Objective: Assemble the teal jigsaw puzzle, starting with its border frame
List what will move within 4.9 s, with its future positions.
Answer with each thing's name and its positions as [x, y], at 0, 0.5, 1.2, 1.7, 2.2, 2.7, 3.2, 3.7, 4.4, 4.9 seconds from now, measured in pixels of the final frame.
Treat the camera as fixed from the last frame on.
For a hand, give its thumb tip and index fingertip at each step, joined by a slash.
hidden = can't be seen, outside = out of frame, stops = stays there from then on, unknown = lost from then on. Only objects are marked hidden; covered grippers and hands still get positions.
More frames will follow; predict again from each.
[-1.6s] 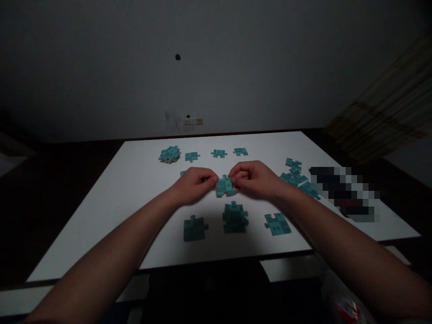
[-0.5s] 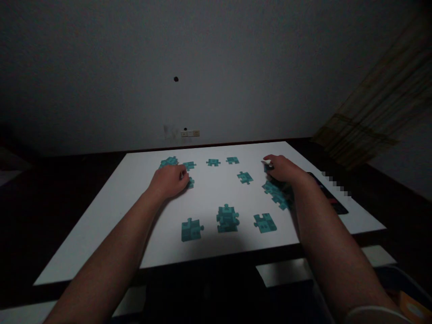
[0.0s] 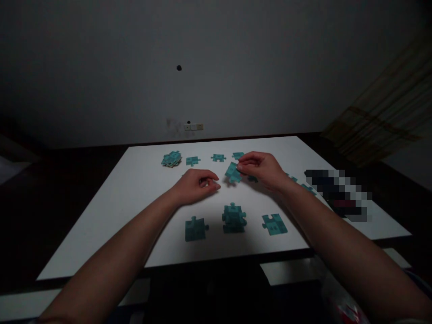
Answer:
teal jigsaw piece: [233, 174] [226, 186] [224, 177] [221, 180] [254, 170] [251, 174] stops
teal jigsaw piece: hidden hidden hidden hidden hidden [279, 184] [268, 176] [219, 179] stops
left hand: [219, 187]/[218, 183] [221, 187]/[220, 188] [219, 181]/[218, 175] [215, 180]/[217, 178] [212, 178]/[215, 176] [210, 178]/[213, 176] [210, 179]/[215, 178] [216, 182]/[217, 182] [217, 178]/[219, 169] [218, 179]/[215, 179]
right hand: [235, 168]/[239, 162] [226, 182]/[228, 173] [227, 181]/[232, 170] [224, 183]/[223, 177] [257, 169]/[259, 169] [281, 193]/[278, 182] [267, 177]/[270, 174] [220, 179]/[226, 177] [221, 188]/[225, 179] [221, 184]/[224, 175]

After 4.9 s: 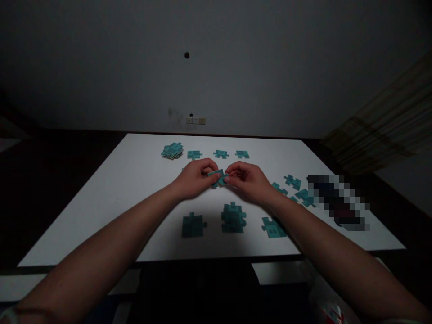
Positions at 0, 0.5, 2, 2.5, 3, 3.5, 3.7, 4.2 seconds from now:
teal jigsaw piece: [219, 178] [227, 174] [233, 214] stops
teal jigsaw piece: [279, 188] hidden [274, 189] [253, 173] [218, 166] [245, 157] [257, 167] [256, 174]
left hand: [221, 176]/[217, 176] [205, 162]/[210, 161] [198, 157]/[202, 156] [207, 167]/[210, 164] [216, 168]/[209, 177] [213, 168]/[211, 175] [211, 170]/[210, 176] [207, 169]/[207, 173]
right hand: [223, 181]/[227, 173] [224, 170]/[229, 165] [275, 193]/[274, 187] [253, 172]/[252, 165] [223, 167]/[222, 171] [247, 155]/[248, 156] [260, 165]/[260, 167] [282, 171]/[277, 174]

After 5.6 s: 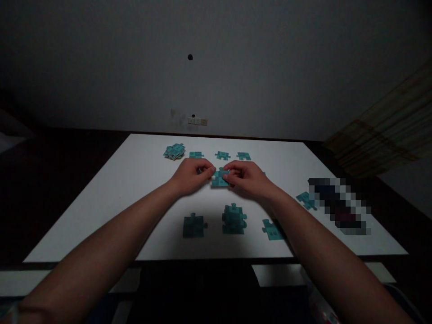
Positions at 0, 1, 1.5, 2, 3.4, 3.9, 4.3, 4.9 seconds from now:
teal jigsaw piece: [220, 178] [232, 217] stops
teal jigsaw piece: [306, 200] [308, 198] [296, 178] [218, 167] [225, 175] [225, 167] [223, 167] [220, 155]
left hand: [212, 169]/[212, 175] [210, 169]/[209, 176] [210, 170]/[207, 177] [214, 176]/[216, 181] [215, 178]/[214, 181] [214, 171]/[211, 176] [213, 171]/[213, 176] [211, 175]/[211, 181]
right hand: [222, 180]/[222, 175] [318, 208]/[295, 193] [280, 183]/[280, 180] [223, 165]/[230, 163] [224, 166]/[224, 163] [221, 176]/[222, 159] [226, 164]/[224, 160] [235, 150]/[232, 151]

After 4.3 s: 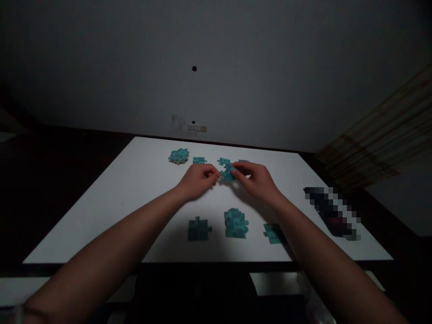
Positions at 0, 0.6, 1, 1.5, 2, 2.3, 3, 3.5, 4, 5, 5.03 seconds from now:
teal jigsaw piece: [228, 173] [223, 161] [223, 161] [223, 161] [223, 161] [223, 161] hidden hidden hidden hidden hidden
teal jigsaw piece: [293, 212] [291, 212] [290, 212] [292, 210] [282, 195] [234, 160] [223, 162] stops
large stack of teal jigsaw pieces: [179, 156] [179, 156] [179, 156] [179, 156] [179, 156] [182, 154] [191, 160] [169, 148] [182, 161] stops
left hand: [218, 175]/[217, 181] [216, 180]/[215, 185] [216, 179]/[215, 183] [216, 181]/[215, 185] [217, 181]/[217, 185] [190, 155]/[182, 139] [191, 166]/[191, 151] [175, 149]/[172, 142] [189, 167]/[185, 158] [184, 165]/[182, 152] [184, 165]/[183, 152]
right hand: [231, 170]/[228, 165] [237, 157]/[234, 158] [298, 222]/[284, 206] [294, 221]/[283, 208] [282, 197]/[278, 195] [231, 160]/[232, 155] [230, 171]/[229, 169] [235, 172]/[231, 173] [238, 171]/[234, 172] [258, 188]/[255, 178] [258, 189]/[256, 178]

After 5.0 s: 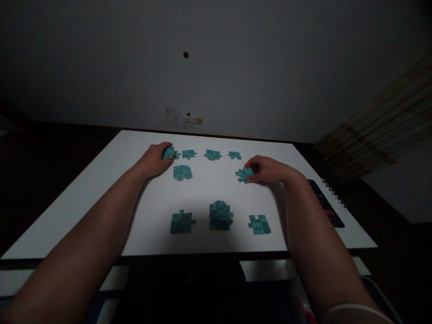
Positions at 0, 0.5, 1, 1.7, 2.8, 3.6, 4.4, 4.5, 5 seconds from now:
small stack of teal jigsaw pieces: [182, 172] [182, 172] [182, 172] [182, 173] [189, 169] [206, 170] [209, 172] stops
teal jigsaw piece: hidden hidden hidden hidden [176, 174] [176, 174] [183, 173] [183, 173] [171, 154]
left hand: [172, 159]/[171, 146] [172, 159]/[173, 146] [177, 160]/[175, 147] [176, 157]/[176, 147] [176, 159]/[177, 148] [176, 160]/[176, 146] [182, 179]/[191, 170] [182, 180]/[192, 168] [176, 161]/[178, 148]
right hand: [247, 182]/[246, 170] [247, 164]/[250, 164] [243, 170]/[245, 172] [185, 182]/[178, 168] [192, 176]/[188, 162] [208, 177]/[206, 162] [212, 179]/[207, 166] stops

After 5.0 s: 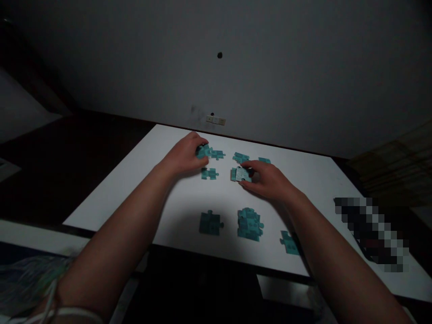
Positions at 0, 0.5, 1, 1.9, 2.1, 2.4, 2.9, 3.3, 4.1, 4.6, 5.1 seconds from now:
small stack of teal jigsaw pieces: [240, 175] [239, 175] [240, 174] [238, 175] [238, 175] [239, 174] [239, 173] [239, 177] [239, 187] [239, 187] hidden
teal jigsaw piece: [205, 152] [222, 167] [256, 204] [250, 213] [248, 203] [248, 195] [249, 193] [246, 182] [241, 164] [244, 161] [250, 160]
teal jigsaw piece: hidden hidden hidden hidden hidden hidden hidden hidden [228, 161] [236, 170] [252, 193]
left hand: [208, 159]/[210, 147] [224, 165]/[224, 162] [250, 207]/[251, 199] [244, 228]/[260, 208] [243, 216]/[255, 207] [249, 207]/[249, 199] [250, 205]/[246, 198] [250, 194]/[244, 187] [241, 166]/[234, 160] [241, 177]/[240, 177] [241, 215]/[255, 196]
right hand: [242, 182]/[239, 167] [241, 182]/[238, 167] [239, 183]/[235, 167] [240, 182]/[235, 166] [239, 182]/[235, 166] [239, 183]/[234, 167] [242, 184]/[235, 167] [243, 187]/[234, 172] [242, 170]/[241, 163] [250, 160]/[248, 158] [250, 161]/[245, 159]

